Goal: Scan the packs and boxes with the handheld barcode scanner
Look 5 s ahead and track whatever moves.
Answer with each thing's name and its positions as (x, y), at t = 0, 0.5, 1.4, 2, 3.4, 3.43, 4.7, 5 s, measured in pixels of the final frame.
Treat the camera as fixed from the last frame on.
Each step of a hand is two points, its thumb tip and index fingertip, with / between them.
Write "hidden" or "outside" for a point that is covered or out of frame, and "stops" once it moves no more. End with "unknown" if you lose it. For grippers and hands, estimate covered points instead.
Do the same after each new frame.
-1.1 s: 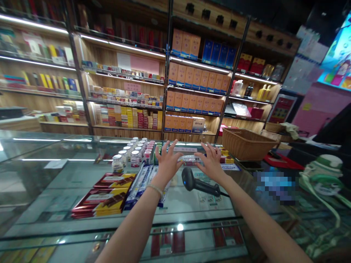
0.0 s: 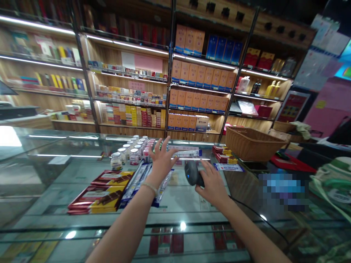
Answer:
black handheld barcode scanner: (197, 178) (201, 177) (202, 175) (197, 181) (200, 185) stops
left hand: (176, 158)/(177, 153) (176, 158)/(176, 153) (176, 158)/(176, 153) (176, 159)/(176, 153) (177, 158)/(178, 154) (177, 158)/(178, 154) (183, 160)/(183, 157) (183, 159)/(182, 159)
right hand: (199, 184)/(197, 176) (201, 184)/(201, 175) (203, 181)/(204, 176) (195, 187)/(199, 180) (196, 161)/(196, 146) (196, 161)/(196, 146) (199, 159)/(198, 158) (198, 160)/(197, 158)

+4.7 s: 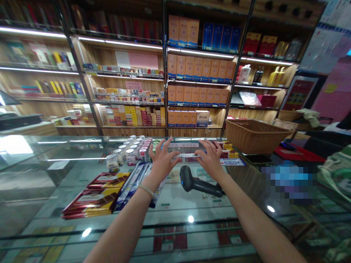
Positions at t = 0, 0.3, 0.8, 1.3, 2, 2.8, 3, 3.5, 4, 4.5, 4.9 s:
long blue and white snack pack: (188, 156) (188, 156) (187, 155) (187, 154) (190, 154) (213, 147) (222, 149) (238, 151) (240, 157) (238, 158) (236, 158)
left hand: (180, 158)/(180, 156) (179, 158)/(179, 157) (177, 157)/(178, 152) (177, 156)/(176, 152) (178, 157)/(176, 152) (196, 152)/(194, 148) (204, 154)/(204, 149) (221, 155)/(220, 152) (222, 161)/(223, 156) (220, 165)/(224, 160) (220, 165)/(223, 161)
right hand: (196, 157)/(196, 155) (195, 157)/(195, 156) (197, 156)/(197, 156) (195, 158)/(198, 150) (199, 155)/(200, 151) (218, 148)/(218, 144) (226, 151)/(226, 145) (240, 153)/(241, 148) (242, 159)/(241, 154) (245, 163)/(241, 158) (246, 164)/(241, 159)

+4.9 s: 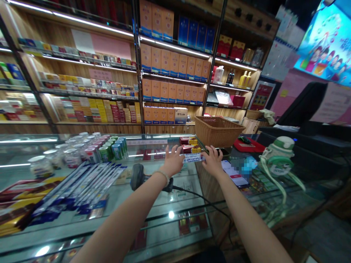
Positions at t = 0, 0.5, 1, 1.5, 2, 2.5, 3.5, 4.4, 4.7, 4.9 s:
left hand: (181, 163)/(185, 160) (182, 163)/(185, 160) (186, 163)/(187, 151) (184, 159)/(183, 147) (166, 152)/(165, 142) (131, 158)/(131, 147) (80, 191)/(78, 182) (83, 204)/(80, 202) stops
right hand: (205, 161)/(201, 156) (205, 161)/(201, 157) (200, 158)/(200, 149) (199, 159)/(198, 150) (188, 153)/(186, 145) (156, 154)/(153, 145) (99, 173)/(93, 163) (106, 177)/(102, 176) (115, 176)/(109, 177) (115, 175)/(111, 176)

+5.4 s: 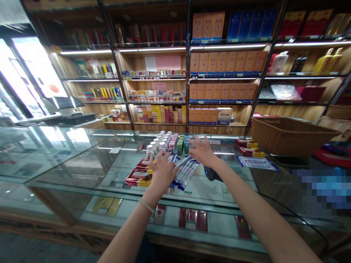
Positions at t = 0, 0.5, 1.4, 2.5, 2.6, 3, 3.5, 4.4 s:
long blue and white snack pack: (184, 161) (192, 151) (207, 143) stops
left hand: (176, 168)/(175, 169) (184, 155)/(183, 156) (198, 142)/(198, 143) (201, 147)/(200, 140) (200, 146)/(200, 141) (201, 146)/(199, 143) (201, 145)/(199, 144) (202, 147)/(201, 139)
right hand: (192, 156)/(191, 155) (203, 149)/(203, 148) (218, 145)/(217, 142) (219, 147)/(220, 142) (219, 147)/(219, 142) (218, 146)/(219, 142) (218, 146)/(218, 143) (219, 146)/(219, 146)

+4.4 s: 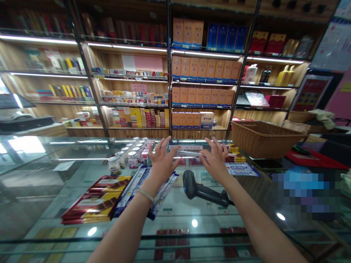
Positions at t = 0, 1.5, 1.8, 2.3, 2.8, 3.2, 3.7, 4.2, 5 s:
black handheld barcode scanner: (203, 192) (203, 192) (203, 192) (199, 190) (201, 180) (203, 183) (204, 183) (200, 183) (199, 190)
left hand: (181, 158)/(180, 148) (177, 157)/(177, 153) (176, 157)/(176, 153) stops
right hand: (201, 155)/(200, 156) (197, 158)/(196, 152) (194, 185)/(196, 169) (195, 198)/(200, 185) (203, 189)/(202, 177) (201, 189)/(204, 179) (203, 188)/(204, 176) (199, 187)/(202, 181) (195, 198)/(198, 185)

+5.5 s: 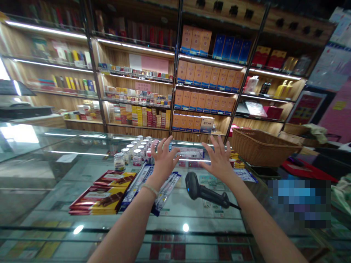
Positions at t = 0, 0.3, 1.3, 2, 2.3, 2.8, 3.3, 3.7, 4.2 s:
long blue and white snack pack: (189, 153) (191, 154) (193, 156) (194, 157) (194, 158) (193, 158) (193, 156) (197, 154) (221, 156)
left hand: (179, 157)/(178, 153) (179, 157)/(178, 153) (183, 158)/(182, 155) (186, 160)/(186, 149) (184, 160)/(185, 149) (182, 159)/(182, 155) (182, 158)/(181, 154) (187, 157)/(185, 152) (211, 162)/(209, 156)
right hand: (201, 161)/(202, 144) (201, 162)/(201, 152) (204, 158)/(204, 157) (205, 159)/(204, 161) (205, 160)/(204, 162) (206, 158)/(205, 158) (204, 161)/(206, 155) (209, 155)/(210, 151) (233, 159)/(234, 153)

